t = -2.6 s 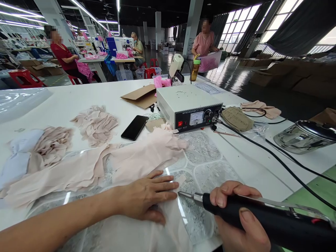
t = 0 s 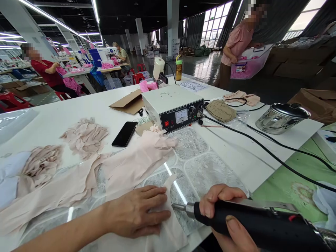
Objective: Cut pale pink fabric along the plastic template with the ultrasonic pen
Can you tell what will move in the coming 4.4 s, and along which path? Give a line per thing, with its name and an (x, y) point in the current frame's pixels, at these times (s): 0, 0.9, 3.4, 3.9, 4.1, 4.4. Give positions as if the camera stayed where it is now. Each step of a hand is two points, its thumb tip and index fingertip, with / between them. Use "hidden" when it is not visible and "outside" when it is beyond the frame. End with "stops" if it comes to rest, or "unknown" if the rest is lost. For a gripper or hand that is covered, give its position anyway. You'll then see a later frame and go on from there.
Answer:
black ultrasonic cutting pen: (253, 225) (257, 226) hidden hidden hidden (218, 206)
pale pink fabric piece with a narrow tab: (146, 235) (147, 231) (141, 246) stops
left hand: (161, 235)/(170, 216) (163, 236)/(173, 218) (162, 242)/(169, 224) (162, 242)/(168, 227) (162, 241)/(169, 223) (161, 240)/(169, 222)

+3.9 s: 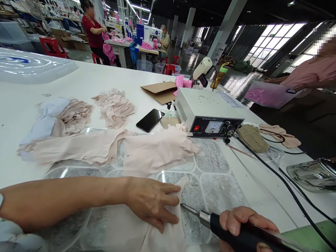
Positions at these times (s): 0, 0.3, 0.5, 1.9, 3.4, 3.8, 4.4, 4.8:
black ultrasonic cutting pen: hidden hidden (256, 238) hidden hidden hidden (261, 248) (268, 245)
pale pink fabric piece with a narrow tab: (147, 230) (147, 229) (146, 228) (147, 232) (146, 231) (145, 230) (146, 226) (146, 223)
left hand: (168, 235)/(174, 224) (168, 235)/(176, 220) (167, 233)/(176, 220) (163, 231)/(174, 221) (162, 234)/(175, 221) (162, 233)/(175, 222) (162, 234)/(175, 221) (164, 233)/(176, 221)

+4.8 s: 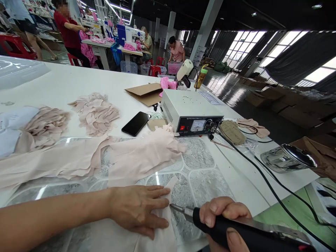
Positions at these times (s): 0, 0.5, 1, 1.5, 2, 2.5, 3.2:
black ultrasonic cutting pen: (244, 232) (244, 225) (265, 243) outside outside (263, 248) (254, 238)
pale pink fabric piece with a narrow tab: (136, 234) (136, 233) (139, 236) (141, 234) (149, 237) (146, 236) (142, 235)
left hand: (156, 241)/(167, 225) (156, 241)/(166, 225) (156, 235)/(168, 217) (154, 212)/(166, 201) outside/(178, 238) outside/(173, 240) outside/(170, 234)
right hand: (232, 225)/(227, 219) (228, 215)/(226, 209) (254, 231)/(247, 221) outside/(259, 246) outside/(274, 250) (253, 237)/(246, 226) (241, 227)/(237, 218)

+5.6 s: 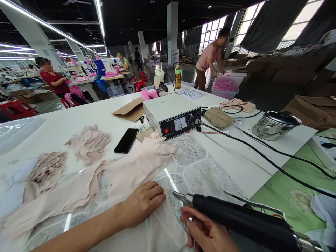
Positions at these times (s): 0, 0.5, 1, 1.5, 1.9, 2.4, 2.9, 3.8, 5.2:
pale pink fabric piece with a narrow tab: (150, 228) (147, 232) (140, 242) (141, 244) (141, 246) (141, 248) (138, 244) (144, 239) (143, 239)
left hand: (163, 199)/(167, 200) (158, 207)/(165, 208) (158, 210)/(163, 214) (160, 210)/(163, 217) (160, 212)/(163, 219) (157, 215)/(157, 228) (157, 205)/(160, 210) (163, 214)/(171, 210) (161, 213)/(169, 210)
right hand: (187, 219)/(179, 210) (167, 206)/(163, 212) (163, 208)/(166, 214) (163, 207)/(164, 214) (163, 208)/(165, 216) (169, 216)/(172, 221) (169, 216)/(167, 203) (181, 220)/(170, 214) (180, 216)/(170, 205)

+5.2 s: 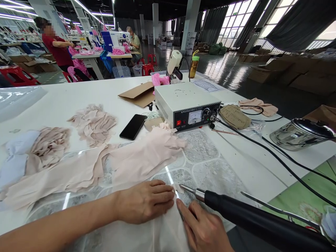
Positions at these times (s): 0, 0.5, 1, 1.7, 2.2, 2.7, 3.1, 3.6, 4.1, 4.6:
black ultrasonic cutting pen: (257, 220) (257, 220) (263, 217) (255, 224) (255, 222) (256, 222) (255, 221) (247, 216) (246, 213) (248, 213)
left hand: (169, 208)/(176, 206) (169, 209)/(176, 208) (169, 209)/(175, 209) (167, 212)/(173, 211) stops
right hand: (188, 214)/(177, 200) (205, 217)/(200, 210) (236, 196)/(236, 182) (249, 217)/(238, 201) (243, 213)/(235, 204) (241, 211)/(234, 205) (243, 212)/(234, 205) (234, 207)/(228, 201) (233, 206)/(229, 200) (227, 203)/(225, 202)

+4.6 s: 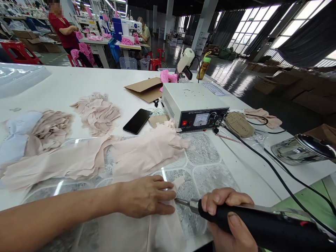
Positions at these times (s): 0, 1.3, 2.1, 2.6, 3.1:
black ultrasonic cutting pen: (254, 221) hidden (254, 239) hidden hidden
pale pink fabric piece with a narrow tab: (145, 228) (140, 224) (88, 210) (69, 222) (69, 222)
pale pink fabric piece: hidden hidden hidden (144, 160) (140, 180)
left hand: (165, 208)/(171, 210) (142, 215)/(140, 218) (45, 201)/(40, 216) (132, 178)/(132, 182) (123, 217)/(120, 223)
right hand: (233, 208)/(231, 207) (173, 203)/(167, 192) (132, 197)/(125, 197) (171, 176)/(163, 165) (169, 175)/(157, 170)

